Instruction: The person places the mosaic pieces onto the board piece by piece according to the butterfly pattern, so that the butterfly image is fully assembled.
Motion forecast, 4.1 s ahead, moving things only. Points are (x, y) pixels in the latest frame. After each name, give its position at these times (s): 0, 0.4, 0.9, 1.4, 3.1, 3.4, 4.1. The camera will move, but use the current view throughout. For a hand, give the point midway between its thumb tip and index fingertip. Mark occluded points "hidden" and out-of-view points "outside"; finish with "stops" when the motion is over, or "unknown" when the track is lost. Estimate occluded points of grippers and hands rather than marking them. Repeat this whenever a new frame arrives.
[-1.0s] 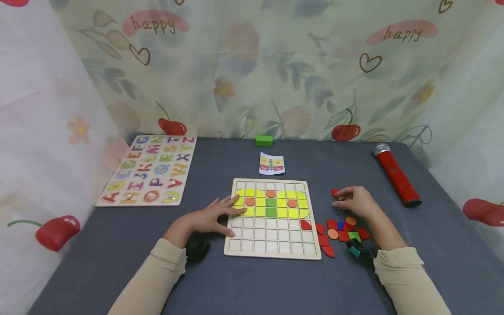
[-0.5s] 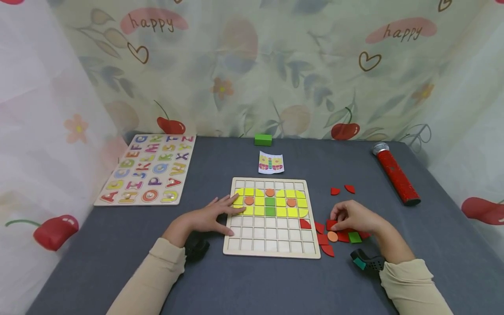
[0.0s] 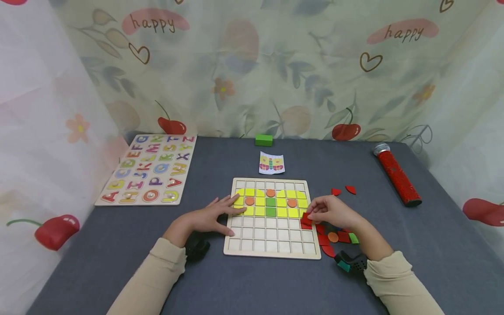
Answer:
red square tile: (306, 219) (294, 223) stops
red square tile: (344, 237) (344, 237) (344, 237) (344, 237) (340, 228) (324, 220) (285, 221)
right hand: (306, 214) (293, 218) (293, 218) (307, 216) (334, 222) (320, 215) (284, 215)

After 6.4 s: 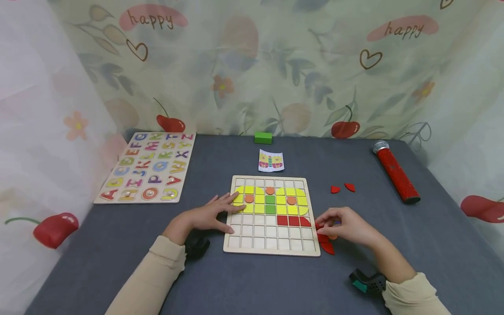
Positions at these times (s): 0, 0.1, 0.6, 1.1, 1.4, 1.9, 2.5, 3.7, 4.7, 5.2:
green square tile: hidden hidden (354, 235) (354, 235) (354, 235) (354, 236) (334, 221) (272, 219) stops
right hand: (315, 224) (319, 225) (350, 229) (352, 233) (350, 233) (350, 234) (332, 215) (271, 214) (270, 218) (294, 213)

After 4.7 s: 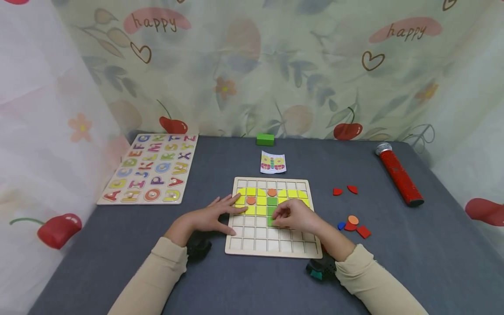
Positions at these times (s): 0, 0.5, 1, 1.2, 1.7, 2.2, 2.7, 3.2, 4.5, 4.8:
red square tile: (364, 232) (364, 232) (364, 232) (364, 232) (364, 232) (366, 232) (339, 222) (299, 216) (261, 221) (261, 221)
right hand: (272, 220) (296, 215) (330, 211) (343, 212) (357, 227) (359, 229) (334, 216) (297, 211) (266, 217) (282, 217)

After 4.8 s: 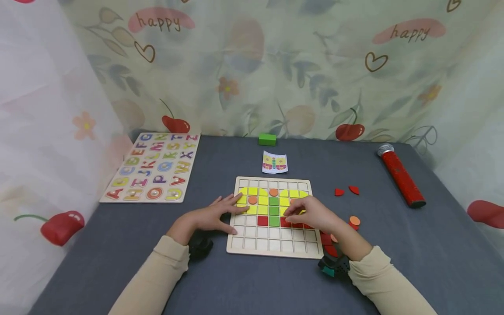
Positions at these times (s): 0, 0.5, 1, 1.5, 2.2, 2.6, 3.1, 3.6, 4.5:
red square tile: (326, 240) (326, 240) (326, 239) (326, 237) (292, 217) (261, 219) (251, 221) stops
right hand: (284, 217) (315, 225) (324, 235) (325, 234) (290, 214) (261, 215) (251, 216) (252, 218) (302, 212)

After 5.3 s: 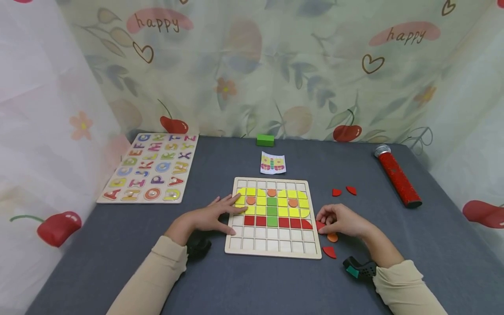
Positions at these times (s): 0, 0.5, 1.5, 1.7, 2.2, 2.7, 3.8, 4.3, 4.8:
red quarter-circle tile: (320, 227) (310, 214) (239, 218) stops
red quarter-circle tile: (330, 252) (330, 252) hidden hidden hidden hidden (327, 249) (331, 251) (317, 235)
right hand: (316, 223) (304, 211) (241, 215) (238, 215) (241, 215) (261, 215) (322, 247) (326, 247) (313, 232)

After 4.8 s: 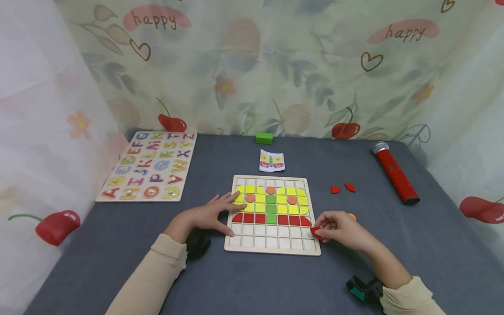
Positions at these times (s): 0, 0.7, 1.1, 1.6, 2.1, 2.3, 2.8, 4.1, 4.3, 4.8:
red quarter-circle tile: (316, 232) (251, 225) (237, 228) stops
orange round tile: (331, 231) (331, 231) (331, 231) (331, 231) (331, 231) (331, 231) hidden (322, 226) (311, 222) (273, 219)
right hand: (312, 229) (253, 222) (239, 224) (238, 223) (257, 221) (274, 221) (309, 222) (317, 223) (306, 219) (271, 215)

